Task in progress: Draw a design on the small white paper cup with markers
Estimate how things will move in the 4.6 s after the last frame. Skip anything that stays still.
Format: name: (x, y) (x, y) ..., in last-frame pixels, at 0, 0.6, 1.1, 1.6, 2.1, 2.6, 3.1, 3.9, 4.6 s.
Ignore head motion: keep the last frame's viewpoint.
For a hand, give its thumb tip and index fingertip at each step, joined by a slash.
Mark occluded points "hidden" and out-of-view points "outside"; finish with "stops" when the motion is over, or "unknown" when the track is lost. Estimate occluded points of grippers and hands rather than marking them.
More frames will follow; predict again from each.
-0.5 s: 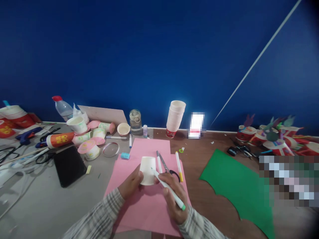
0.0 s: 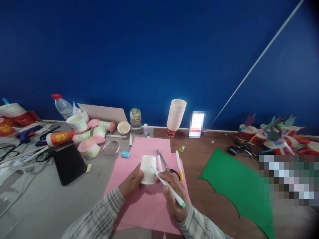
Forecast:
small white paper cup: (149, 170) (148, 170) (148, 170) (148, 170) (147, 168) (148, 170) (148, 170) (144, 170) (141, 171)
white marker with green cap: (168, 187) (168, 187) (168, 187) (168, 188) (172, 195) (171, 187) stops
left hand: (142, 172)/(149, 177) (141, 167)/(152, 173) (140, 167)/(151, 174) (142, 167)/(152, 175) (139, 165)/(148, 172) (140, 166)/(149, 176) (140, 166)/(150, 175) (135, 163)/(150, 174) (132, 160)/(150, 168)
right hand: (165, 186)/(159, 177) (164, 185)/(159, 176) (164, 185)/(159, 176) (164, 185)/(159, 176) (165, 187)/(159, 185) (163, 184)/(159, 177) (164, 182)/(160, 176) stops

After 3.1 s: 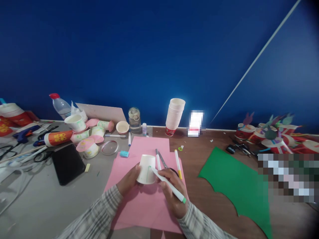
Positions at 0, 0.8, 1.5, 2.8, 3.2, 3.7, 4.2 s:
small white paper cup: (147, 169) (143, 169) (140, 170) (138, 166) (136, 162) (138, 162) (144, 163)
white marker with green cap: (168, 185) (171, 183) (170, 184) (169, 190) (177, 173) (175, 174) (172, 178)
left hand: (139, 165)/(149, 174) (134, 162)/(149, 173) (130, 159)/(149, 167) (129, 156)/(146, 162) (124, 156)/(143, 158) (128, 161)/(141, 157) (145, 170)/(143, 157)
right hand: (162, 181)/(158, 175) (164, 180)/(160, 174) (164, 180)/(160, 173) (162, 187)/(156, 183) (174, 171)/(170, 160) (169, 172)/(167, 162) (166, 176)/(163, 165)

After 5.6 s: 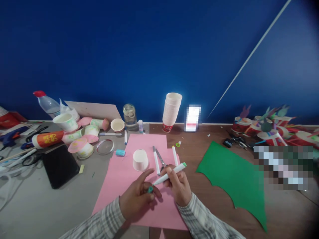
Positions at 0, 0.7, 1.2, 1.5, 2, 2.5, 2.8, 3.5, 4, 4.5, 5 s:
white marker with green cap: (169, 174) (162, 179) (163, 181) (164, 183) (147, 165) (152, 172) (157, 187) stops
left hand: (157, 197)/(154, 169) (155, 193)/(155, 173) (152, 194)/(152, 173) (154, 198)/(154, 177) (141, 184)/(142, 166) (148, 181)/(150, 169) (148, 182)/(147, 171) (122, 156)/(124, 146) (124, 155)/(122, 147) (126, 158)/(126, 150) (123, 160)/(128, 151)
right hand: (170, 168)/(160, 176) (160, 171)/(155, 181) (159, 177)/(153, 185) (157, 180)/(153, 191) (159, 177)/(154, 170) (163, 164)/(163, 160) (164, 163)/(164, 160) (164, 164)/(163, 160) (165, 162)/(164, 159) (170, 159)/(169, 156) (172, 157)/(171, 155)

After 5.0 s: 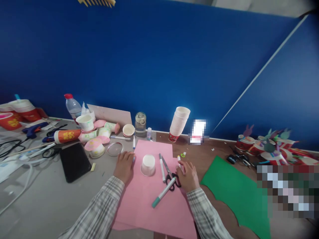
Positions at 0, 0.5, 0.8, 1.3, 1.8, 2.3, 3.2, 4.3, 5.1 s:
white marker with grey cap: (162, 168) (162, 168) (162, 168) (162, 168) (162, 168) (162, 168) (173, 166) (177, 199) (183, 193)
left hand: (131, 163)/(136, 155) (132, 164)/(136, 154) (132, 163)/(136, 154) (134, 164)/(137, 154) (145, 174)/(143, 155) (151, 178)/(146, 154) (148, 171)/(143, 152) (159, 195)/(164, 195) unknown
right hand: (179, 165)/(177, 163) (182, 140)/(180, 138) (185, 110)/(184, 110) (185, 106)/(187, 113) (182, 115)/(180, 108) (166, 168)/(165, 160) (173, 163)/(166, 159) (166, 191)/(159, 196) (173, 189)/(170, 210)

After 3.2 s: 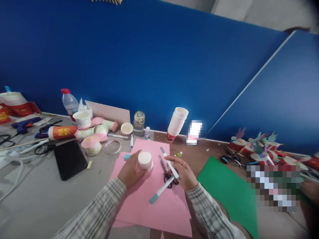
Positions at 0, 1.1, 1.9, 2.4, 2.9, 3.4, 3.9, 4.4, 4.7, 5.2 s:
small white paper cup: (145, 161) (149, 163) (149, 163) (149, 163) (149, 163) (150, 162) (152, 159) (148, 160) stops
white marker with grey cap: (170, 165) (174, 196) (180, 190) (207, 167) (189, 169) (164, 179) (183, 177) (170, 180) (168, 180) (165, 180)
left hand: (146, 170)/(142, 151) (157, 192)/(161, 192) unknown
right hand: (171, 161)/(164, 158) (165, 188)/(158, 192) (171, 185)/(168, 206) (217, 157)/(209, 169) (184, 159)/(178, 152) (156, 177)/(157, 162) (178, 169)/(174, 155) (163, 173)/(157, 166) unknown

